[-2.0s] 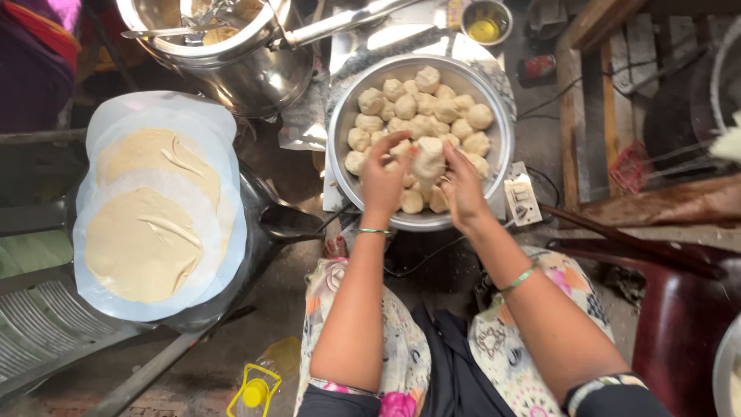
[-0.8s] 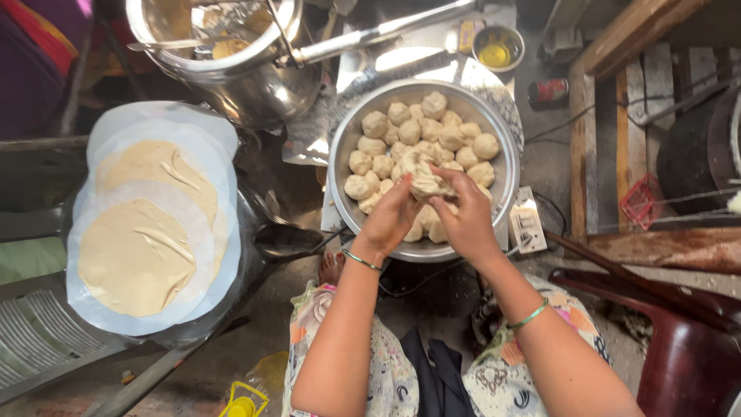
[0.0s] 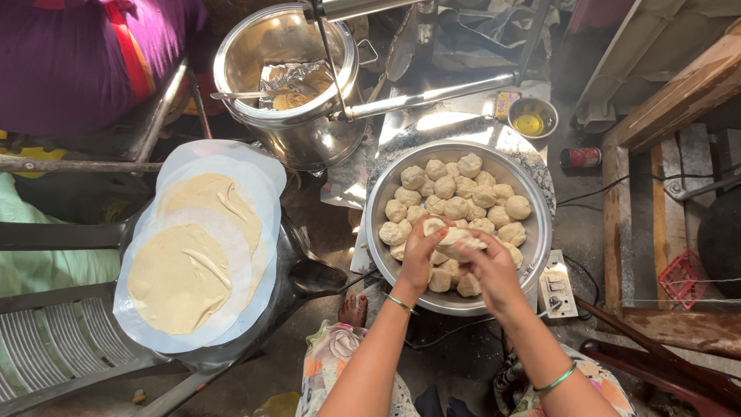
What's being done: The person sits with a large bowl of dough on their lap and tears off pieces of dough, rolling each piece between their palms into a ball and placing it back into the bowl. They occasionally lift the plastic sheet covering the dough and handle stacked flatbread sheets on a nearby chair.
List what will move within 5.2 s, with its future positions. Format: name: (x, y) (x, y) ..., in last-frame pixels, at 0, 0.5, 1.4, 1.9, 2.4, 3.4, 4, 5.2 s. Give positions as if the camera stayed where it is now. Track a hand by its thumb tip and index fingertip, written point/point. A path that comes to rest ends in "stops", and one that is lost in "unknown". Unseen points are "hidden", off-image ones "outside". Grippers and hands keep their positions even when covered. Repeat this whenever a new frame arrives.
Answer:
lump of dough: (454, 239) (460, 247) (464, 259) (469, 256) (474, 247) (482, 239) (482, 240) (527, 227)
left hand: (439, 233)/(447, 227) (452, 256)/(466, 226) (452, 273)/(450, 267) (474, 260)/(468, 273) (480, 261)/(467, 275) (472, 258)/(471, 256) (481, 261)/(463, 240) (364, 214)/(380, 218)
right hand: (461, 246)/(459, 233) (464, 249)/(459, 239) (457, 264)/(459, 247) (469, 259)/(468, 241) (472, 252)/(473, 236) (485, 238)/(485, 224) (486, 237)/(487, 223) (553, 228)/(532, 217)

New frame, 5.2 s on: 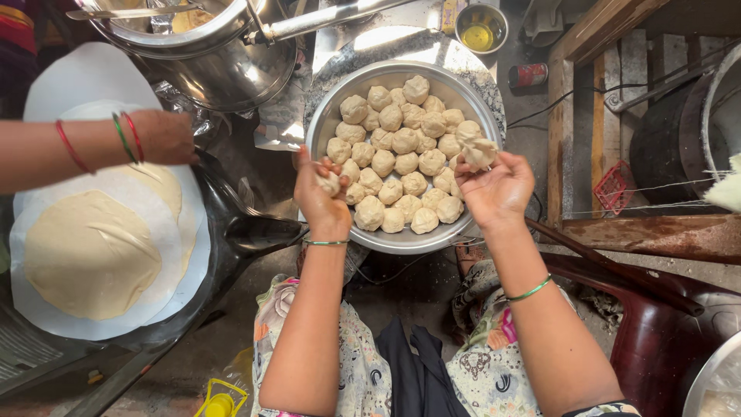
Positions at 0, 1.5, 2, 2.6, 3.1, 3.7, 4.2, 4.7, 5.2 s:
lump of dough: (477, 151) (469, 167) (374, 192) (392, 191) (398, 165) (413, 181) (405, 175) (418, 162) (389, 181)
small dough ball: (329, 183) (407, 229) stops
left hand: (300, 153)/(320, 157) (438, 205)/(434, 198) (362, 155)/(378, 172) (386, 159)/(394, 145) (414, 162)/(410, 163) (402, 188)/(417, 151) (399, 182)/(408, 151) (407, 180)/(403, 143) (381, 171)/(385, 165)
right hand: (503, 149)/(481, 139) (491, 145)/(472, 154) (442, 176)/(409, 170) (391, 206)/(387, 173) (410, 191)/(405, 162) (420, 178)/(411, 162) (414, 179)/(406, 154) (429, 166)/(427, 153) (392, 197)/(393, 181)

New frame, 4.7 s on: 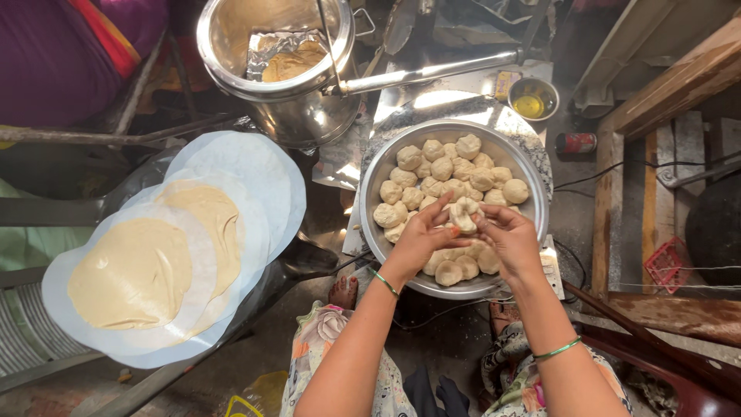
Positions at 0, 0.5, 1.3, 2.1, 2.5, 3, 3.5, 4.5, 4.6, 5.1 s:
lump of dough: (464, 214) (435, 228) (428, 231) (431, 231) (437, 240) (444, 227) (440, 246) (454, 251) (456, 251) (467, 250)
left hand: (453, 230)/(452, 195) (429, 219)/(432, 214) (425, 204)/(428, 215) (434, 208)/(423, 222) (453, 251)/(447, 236) (449, 216)/(439, 222) (435, 214)/(448, 233) (442, 219)/(448, 262) (444, 220)/(452, 263) (453, 233)/(448, 217)
right hand: (474, 220)/(474, 207) (436, 244)/(438, 229) (434, 256)/(437, 233) (442, 242)/(441, 230) (442, 247)/(456, 246) (451, 237)/(453, 214) (442, 246)/(443, 232) (454, 263)/(455, 238) (460, 257)/(462, 238) (474, 245)/(465, 240)

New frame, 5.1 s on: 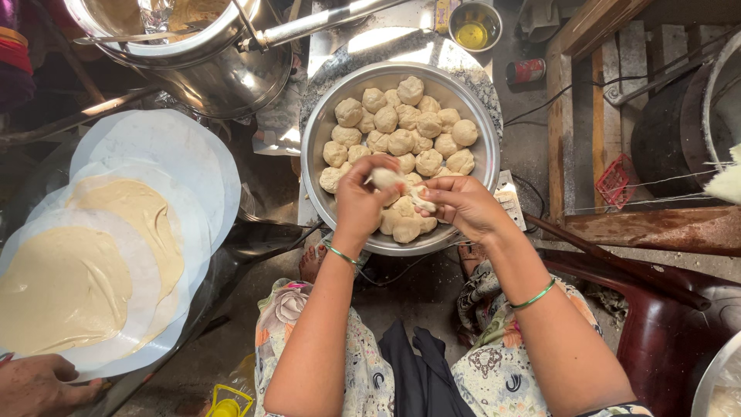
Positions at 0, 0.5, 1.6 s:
lump of dough: (421, 199) (464, 168) (436, 184)
small dough ball: (386, 180) (341, 186) (329, 132)
left hand: (403, 185)/(395, 168) (330, 152)/(338, 173) (281, 154)/(306, 142)
right hand: (427, 193)/(418, 190) (484, 164)/(466, 155) (446, 172)/(434, 170)

